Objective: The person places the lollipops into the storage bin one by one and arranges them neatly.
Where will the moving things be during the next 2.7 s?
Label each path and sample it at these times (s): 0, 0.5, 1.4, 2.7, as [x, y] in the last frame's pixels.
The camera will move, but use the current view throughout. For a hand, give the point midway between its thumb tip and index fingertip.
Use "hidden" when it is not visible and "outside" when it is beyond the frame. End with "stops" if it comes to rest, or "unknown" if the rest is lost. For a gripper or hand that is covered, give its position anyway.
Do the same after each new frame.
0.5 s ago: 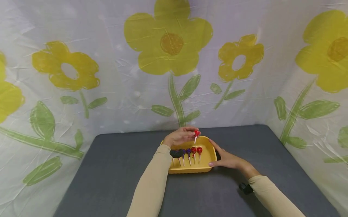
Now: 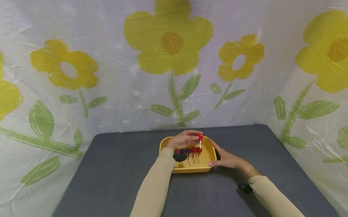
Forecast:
red lollipop: [201, 138] [203, 143] [205, 145] [206, 150]
left hand: [197, 136] [198, 142] [201, 144] [202, 147]

